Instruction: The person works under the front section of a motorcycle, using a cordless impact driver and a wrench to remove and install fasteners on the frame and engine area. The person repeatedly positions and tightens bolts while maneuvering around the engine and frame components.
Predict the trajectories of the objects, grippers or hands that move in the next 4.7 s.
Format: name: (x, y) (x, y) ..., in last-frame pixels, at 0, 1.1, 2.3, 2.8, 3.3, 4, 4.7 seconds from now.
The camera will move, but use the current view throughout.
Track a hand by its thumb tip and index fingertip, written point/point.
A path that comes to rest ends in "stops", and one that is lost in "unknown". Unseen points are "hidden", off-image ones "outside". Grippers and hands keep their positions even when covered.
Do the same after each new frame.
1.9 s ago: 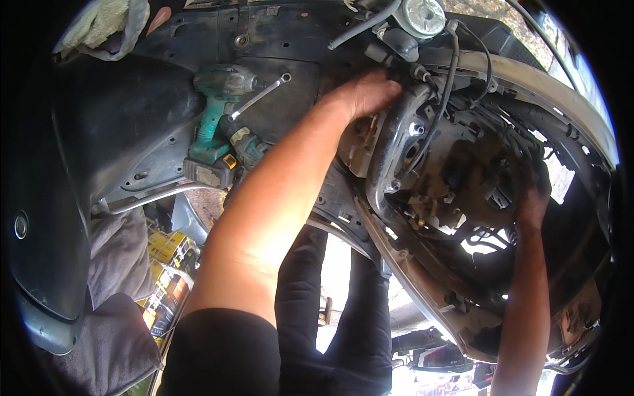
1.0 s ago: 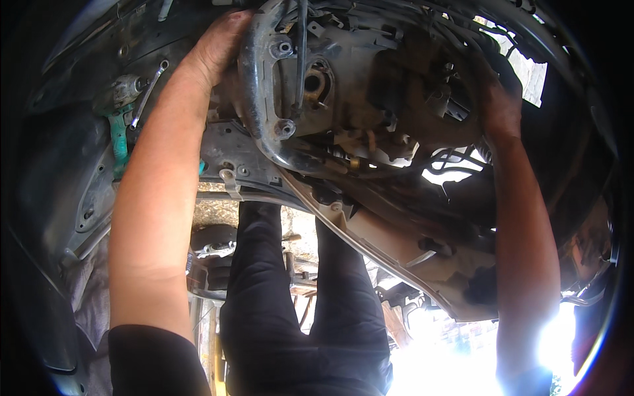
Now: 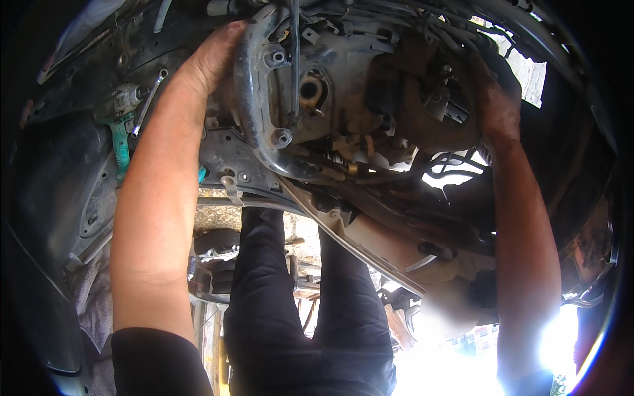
large green cordless impact wrench: (119, 132) (119, 132) (119, 132) (119, 132) (123, 139) (107, 164) (266, 262)
left hand: (242, 21)/(270, 34) (126, 146)/(116, 138) (217, 160)/(212, 137) (277, 199)/(265, 171) (134, 179)/(119, 171) (123, 182)/(111, 177) (143, 190)/(135, 187)
right hand: (474, 69)/(467, 45) (476, 68)/(478, 54) (484, 57)/(481, 49) (481, 49)/(479, 39) (494, 40)/(492, 21) (199, 280)/(199, 250) (257, 271)/(263, 249)

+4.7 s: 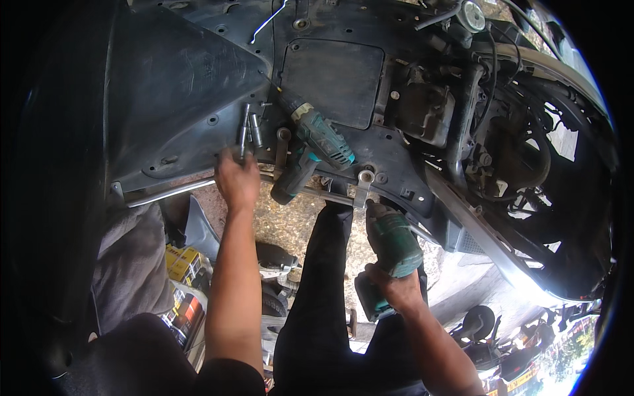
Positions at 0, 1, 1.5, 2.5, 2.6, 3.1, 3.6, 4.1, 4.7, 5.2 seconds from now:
large green cordless impact wrench: (391, 257) (373, 271) (365, 268) (399, 280) (409, 278) (394, 268) (425, 285) (433, 286) (421, 294) (330, 294)
long chrome socket extension: (244, 132) (234, 117) (233, 119) (361, 210) (372, 208) (357, 179) (404, 209) (398, 229) (408, 226) (312, 112)
left hand: (250, 157)/(238, 151) (244, 127)/(236, 121) (242, 127)/(233, 127) (348, 173)/(353, 175) (364, 178)/(369, 177) (381, 162)/(385, 172) (380, 204)/(367, 198) (363, 205)/(367, 191) (379, 213)/(400, 186) (324, 316)/(325, 248)
right hand: (367, 271)/(374, 251) (360, 281)/(362, 273) (355, 279)/(357, 270) (383, 296)/(386, 266) (391, 293)/(393, 263) (382, 281)/(385, 252) (429, 310)/(414, 277) (429, 308)/(429, 281) (431, 312)/(407, 290) (319, 310)/(336, 252)

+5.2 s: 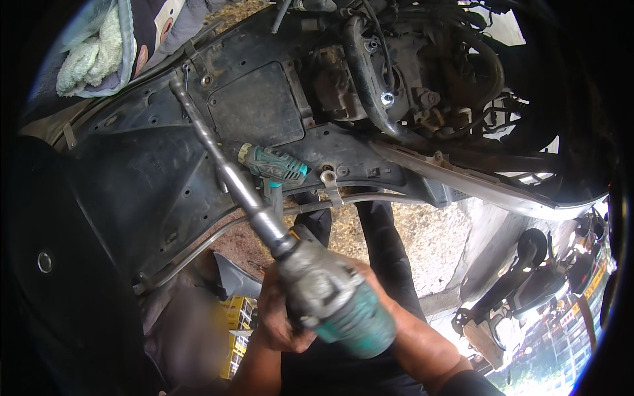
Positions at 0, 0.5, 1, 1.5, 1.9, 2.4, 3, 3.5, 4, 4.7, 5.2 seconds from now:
large green cordless impact wrench: (329, 297) (205, 263) (213, 228) (214, 187) (206, 181) (209, 170) (210, 173) (216, 186) (220, 187) (220, 189) (222, 196)
long chrome socket extension: (226, 166) (226, 140) (298, 159) (303, 134) (298, 133) (296, 125) (298, 129) stops
left hand: (314, 320)/(292, 264) (228, 283)/(219, 249) (219, 245)/(228, 222) (215, 199)/(226, 183) (205, 191)/(222, 177) (216, 174)/(225, 177) (222, 182)/(229, 182) (226, 186)/(226, 190) (229, 188)/(229, 191) (228, 187)/(230, 190) (232, 194)/(231, 198)
right hand: (312, 316)/(306, 263) (291, 228)/(291, 198) (363, 169)/(363, 133) (366, 170)/(363, 142) (366, 170)/(363, 146) (363, 170)/(361, 148) (536, 246)/(531, 244) unknown

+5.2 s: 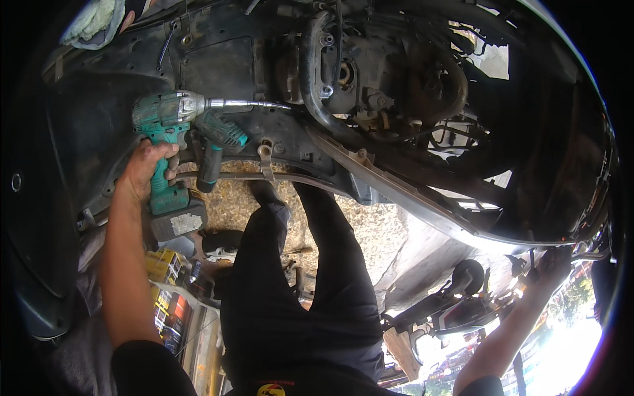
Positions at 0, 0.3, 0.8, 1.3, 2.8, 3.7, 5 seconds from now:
large green cordless impact wrench: (165, 147) (167, 146) (168, 152) (171, 164) (156, 166) (145, 175) (165, 163)
long chrome socket extension: (248, 103) (247, 102) (246, 103) (244, 106) (219, 111) (184, 122) (245, 107)
left hand: (174, 147)/(173, 149) (173, 146)/(174, 148) (175, 151)/(179, 152) (178, 159)/(179, 161) (160, 165)/(164, 165) (143, 172)/(148, 169) (174, 155)/(172, 161)
right hand: (571, 245)/(562, 254) (566, 248)/(558, 255) (565, 247)/(557, 253) (566, 247)/(556, 258) (445, 264)/(441, 267) (412, 260)/(410, 261) (241, 162)/(249, 143)

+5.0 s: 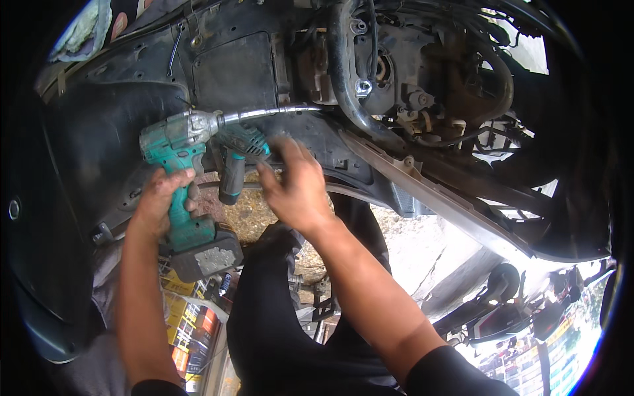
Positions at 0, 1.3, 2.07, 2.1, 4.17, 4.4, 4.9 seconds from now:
large green cordless impact wrench: (180, 178) (178, 179) (178, 176) (178, 176) (172, 164) stops
left hand: (190, 170)/(189, 175) (178, 159)/(201, 162) (181, 162)/(203, 165) (181, 162)/(202, 164) (174, 146)/(201, 149) (171, 147)/(203, 150) (164, 144)/(197, 150)
right hand: (266, 174)/(275, 152) (251, 128)/(256, 123) (256, 129)/(261, 125) (257, 130)/(262, 124) (284, 134)/(305, 114) (309, 130)/(332, 127) (306, 124)/(318, 119)

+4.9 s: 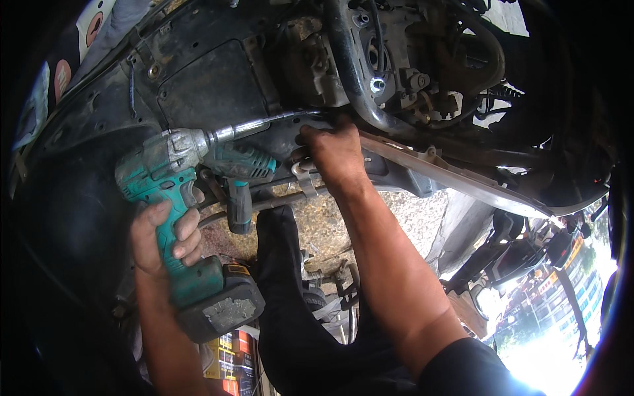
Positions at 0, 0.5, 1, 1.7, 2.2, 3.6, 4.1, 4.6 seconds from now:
large green cordless impact wrench: (172, 216) (176, 222) (159, 239) (193, 216) (182, 213) stops
long chrome socket extension: (266, 122) (267, 127) (238, 130) (189, 108) (182, 112) stops
left hand: (159, 198)/(198, 192) (164, 213)/(202, 202) (144, 235)/(175, 216) (186, 205)/(189, 203) (247, 164)/(229, 148) (322, 124)/(319, 129) (327, 123)/(322, 127) (323, 131)/(319, 127)
right hand: (304, 129)/(312, 120) (295, 128)/(319, 118) (246, 117)/(238, 127) (314, 140)/(327, 121) (316, 131)/(337, 124) (303, 144)/(335, 125) (308, 136)/(329, 124) (300, 146)/(326, 120)

